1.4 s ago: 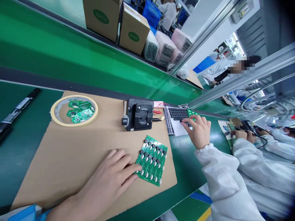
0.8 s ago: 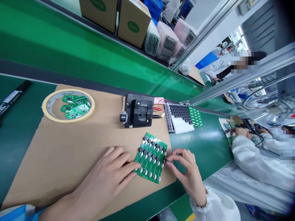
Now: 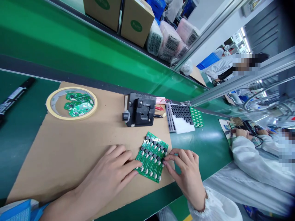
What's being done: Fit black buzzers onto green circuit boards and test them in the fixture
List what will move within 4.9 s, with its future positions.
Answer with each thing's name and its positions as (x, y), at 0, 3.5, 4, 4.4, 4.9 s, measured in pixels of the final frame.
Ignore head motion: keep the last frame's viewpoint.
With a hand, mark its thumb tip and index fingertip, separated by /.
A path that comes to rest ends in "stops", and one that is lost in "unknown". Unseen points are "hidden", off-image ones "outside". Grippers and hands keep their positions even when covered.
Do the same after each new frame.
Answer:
round black buzzer: hidden hidden hidden (187, 121) (145, 142)
right hand: (167, 160)/(166, 160) (190, 132)/(182, 131) (191, 122)/(187, 122) (190, 122)/(188, 124) (149, 142)/(147, 144)

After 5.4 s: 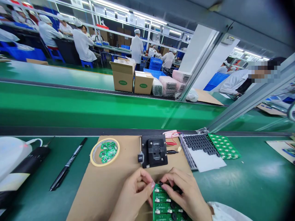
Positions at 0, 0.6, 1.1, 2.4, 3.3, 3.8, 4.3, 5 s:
round black buzzer: hidden hidden hidden (219, 153) (161, 193) stops
right hand: (162, 185)/(162, 185) (163, 187)/(160, 186) (165, 185)/(160, 183) (220, 153)/(220, 155) (166, 197)/(162, 194) (165, 198)/(161, 195) (170, 198)/(160, 190) (207, 147)/(208, 150)

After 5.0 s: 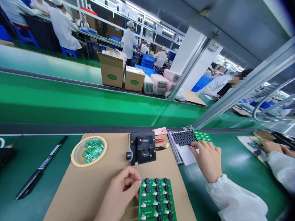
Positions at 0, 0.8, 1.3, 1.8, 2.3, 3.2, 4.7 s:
green circuit board panel with buzzers: (157, 203) (156, 204) (156, 205) (155, 207) (156, 204) (155, 208) (154, 210)
round black buzzer: hidden (193, 145) (152, 199) (149, 200) (147, 199) (148, 200) (146, 202)
round black buzzer: hidden hidden hidden hidden hidden (152, 211) (146, 214)
left hand: (143, 179)/(138, 184) (145, 179)/(138, 183) (146, 181)/(139, 184) (147, 181)/(139, 183) (144, 180)/(138, 183) (147, 180)/(139, 182) (143, 185)/(138, 187)
right hand: (192, 143)/(193, 145) (196, 142)/(196, 145) (156, 199)/(153, 198) (154, 199)/(151, 197) (195, 149)/(194, 150) (157, 210)/(153, 209) (172, 196)/(156, 196)

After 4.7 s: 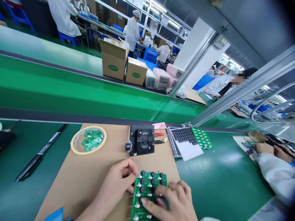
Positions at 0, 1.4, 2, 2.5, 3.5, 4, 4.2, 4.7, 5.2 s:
round black buzzer: hidden hidden hidden hidden hidden (180, 141) (186, 143) (147, 220) (145, 219)
left hand: (140, 175)/(135, 176) (140, 171)/(135, 174) (141, 171)/(135, 173) (141, 171)/(134, 173) (140, 168)/(133, 173) (140, 168)/(133, 173) (140, 169)/(134, 173) (140, 170)/(135, 173) (140, 171)/(135, 174)
right hand: (167, 186)/(152, 185) (152, 204)/(148, 204) (151, 203)/(147, 203) (151, 202)/(147, 202) (194, 143)/(194, 143) (181, 139)/(182, 140) (185, 146)/(185, 144) (153, 216)/(150, 216) (153, 215)/(149, 217)

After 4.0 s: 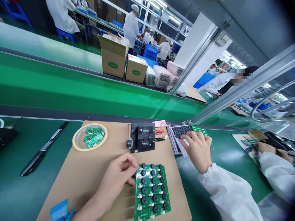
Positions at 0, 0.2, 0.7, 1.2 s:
round black buzzer: (180, 139) (186, 140) (148, 213) (146, 212)
right hand: (181, 136)/(182, 138) (185, 143)/(185, 142) (154, 209)/(151, 210) (154, 208)/(149, 210)

